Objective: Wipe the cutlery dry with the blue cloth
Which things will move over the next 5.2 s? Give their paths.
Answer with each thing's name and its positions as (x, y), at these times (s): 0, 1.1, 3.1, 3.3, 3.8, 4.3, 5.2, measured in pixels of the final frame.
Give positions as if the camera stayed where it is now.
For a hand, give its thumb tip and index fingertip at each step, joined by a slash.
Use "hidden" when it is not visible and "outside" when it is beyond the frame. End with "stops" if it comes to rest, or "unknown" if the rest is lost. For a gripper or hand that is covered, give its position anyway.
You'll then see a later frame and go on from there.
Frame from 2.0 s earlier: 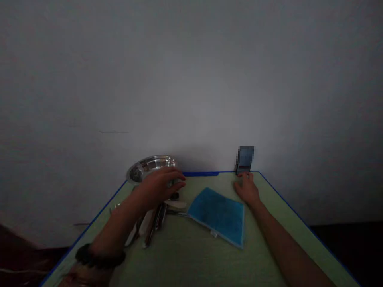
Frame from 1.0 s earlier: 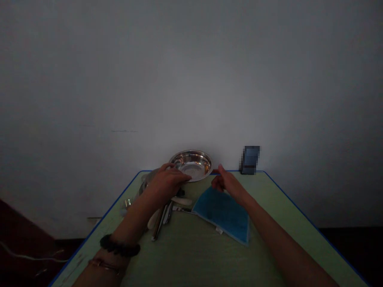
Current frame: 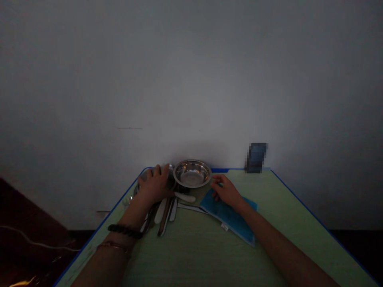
shiny steel bowl: (157, 176) (193, 168) (189, 165) stops
blue cloth: (229, 213) (229, 213) (229, 213) (229, 213) (228, 212) (243, 205) (247, 174)
white-handled fork: (180, 195) (180, 195) (180, 195) (180, 195) (180, 195) (187, 186) (203, 162)
left hand: (173, 192)/(169, 166) (196, 189)/(201, 170) (160, 188)/(154, 186) (162, 195)/(166, 191) (161, 195)/(169, 196) unknown
right hand: (211, 184)/(212, 178) (211, 186)/(210, 177) (209, 189)/(211, 172) (211, 196)/(213, 188) (213, 215)/(215, 206) (226, 189)/(227, 189) (247, 141)/(235, 147)

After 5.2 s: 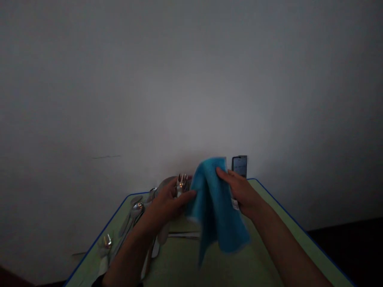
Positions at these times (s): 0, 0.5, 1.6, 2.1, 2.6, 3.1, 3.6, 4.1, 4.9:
blue cloth: (215, 206) (186, 209) (190, 197) (187, 237) (194, 234) (200, 242) (202, 236) (203, 231) (195, 231)
white-handled fork: (181, 191) (171, 193) (180, 197) (179, 206) (177, 217) (181, 213) (183, 209) (186, 207) (179, 199)
left hand: (195, 193)/(195, 184) (180, 195)/(180, 200) (183, 205)/(185, 218) (182, 219)/(186, 226) (176, 226)/(174, 236) (184, 219)/(181, 230) (184, 213)/(186, 220) (189, 212)/(190, 214) (181, 206)/(174, 197)
right hand: (216, 169)/(208, 174) (204, 185)/(200, 186) (206, 187)/(204, 182) (190, 221)/(192, 209) (202, 216)/(195, 208) (195, 208)/(197, 210) (196, 208)/(197, 207) (203, 207)/(191, 203) (202, 207)/(193, 194)

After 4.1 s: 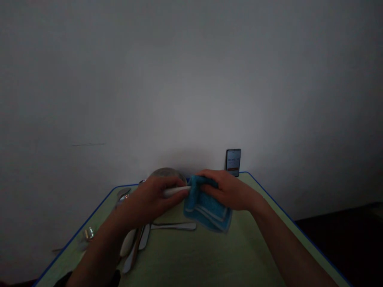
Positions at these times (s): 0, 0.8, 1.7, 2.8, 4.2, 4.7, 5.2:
blue cloth: (208, 204) (202, 201) (205, 191) (206, 198) (212, 208) (213, 205) (212, 199)
white-handled fork: (184, 190) (178, 178) (175, 174) (186, 185) (185, 188) (187, 186) (184, 182)
left hand: (189, 192)/(188, 196) (182, 183)/(173, 176) (180, 177)/(170, 173) (187, 186)/(185, 193) (186, 188)/(182, 197) (187, 191)/(180, 201) (187, 184)/(178, 194)
right hand: (203, 188)/(190, 183) (204, 185)/(194, 174) (209, 180)/(200, 175) (199, 184)/(194, 177) (201, 205)/(197, 191) (204, 184)/(203, 189) (201, 175)/(203, 180)

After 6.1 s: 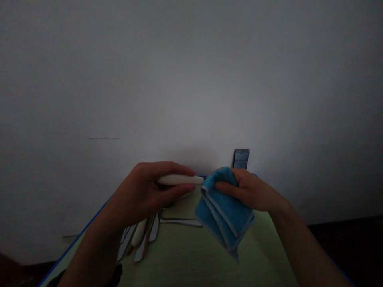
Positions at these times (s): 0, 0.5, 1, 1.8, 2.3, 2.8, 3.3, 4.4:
blue cloth: (224, 209) (221, 197) (222, 184) (222, 199) (230, 188) (227, 186) (226, 214) (235, 215)
white-handled fork: (190, 180) (190, 183) (188, 183) (194, 182) (204, 180) (200, 186) (207, 190) (204, 199)
left hand: (190, 190)/(194, 178) (190, 192)/(191, 184) (190, 190)/(190, 182) (196, 188)/(197, 180) (187, 190)/(189, 191) (186, 192)/(183, 197) (205, 192)/(193, 200) (196, 202)/(189, 215)
right hand: (217, 187)/(215, 190) (220, 186)/(208, 179) (227, 173)/(214, 167) (219, 196)/(218, 197) (229, 182)/(221, 177) (233, 172)/(219, 174) (209, 205)/(213, 204) (217, 201)/(213, 199)

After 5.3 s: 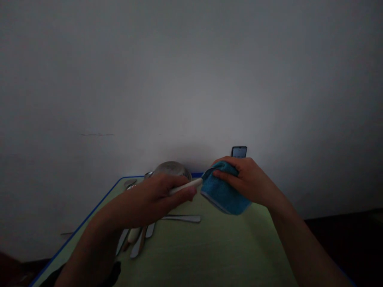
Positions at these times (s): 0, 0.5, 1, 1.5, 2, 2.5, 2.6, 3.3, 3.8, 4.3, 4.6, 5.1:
blue cloth: (225, 190) (218, 187) (217, 199) (221, 205) (216, 202) (220, 205) (214, 199) (221, 188) (208, 201) (216, 208) (216, 202) (214, 217)
white-handled fork: (194, 183) (190, 187) (185, 190) (196, 190) (192, 187) (195, 190) (191, 191) (195, 195) (187, 191) (194, 192) (197, 198) (201, 206)
left hand: (195, 191)/(189, 205) (194, 183)/(188, 200) (195, 194)/(188, 194) (197, 193)/(195, 188) (191, 190)/(189, 190) (196, 193)/(196, 196) (196, 193)/(195, 196) (195, 197)/(184, 205) (193, 192)/(185, 202) (198, 193)/(187, 202) (201, 193)/(197, 204) (197, 209)/(203, 209)
right hand: (215, 173)/(212, 172) (214, 182)/(203, 171) (214, 182)/(210, 191) (207, 193)/(213, 192) (212, 195)/(206, 190) (208, 191)/(207, 193) (208, 184)/(205, 191) (213, 166)/(219, 177) (214, 171)/(205, 180) (207, 197)/(211, 200) (204, 183)/(209, 189) (228, 193)/(221, 195)

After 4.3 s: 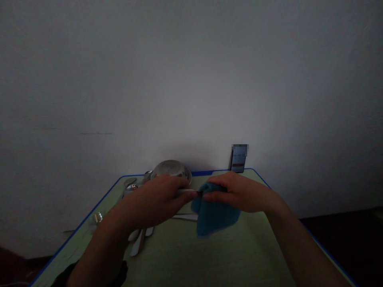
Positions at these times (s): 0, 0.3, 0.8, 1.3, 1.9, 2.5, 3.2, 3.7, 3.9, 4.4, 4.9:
blue cloth: (215, 209) (215, 203) (214, 217) (209, 216) (222, 204) (221, 208) (222, 218) (220, 216) (220, 215) (227, 204) (223, 205)
white-handled fork: (193, 193) (196, 198) (200, 206) (205, 207) (209, 212) (208, 215) (210, 218) (208, 220) (209, 221) (216, 218) (216, 223)
left hand: (197, 194)/(186, 203) (200, 194)/(196, 204) (196, 209)/(202, 209) (207, 216)/(205, 206) (211, 219)/(213, 206) (209, 217)/(210, 209) (213, 221)/(215, 215) (214, 221)/(215, 220) (214, 223)/(217, 219) (214, 230)/(215, 221) (219, 233)/(217, 246)
right hand: (206, 198)/(210, 201) (203, 184)/(208, 189) (228, 193)/(220, 194) (225, 196)/(213, 198) (238, 191)/(224, 192) (223, 205)/(220, 199) (220, 202)/(219, 207) (220, 205)/(217, 205) (220, 205)/(217, 204) (233, 193)/(226, 198) (227, 195)/(221, 198)

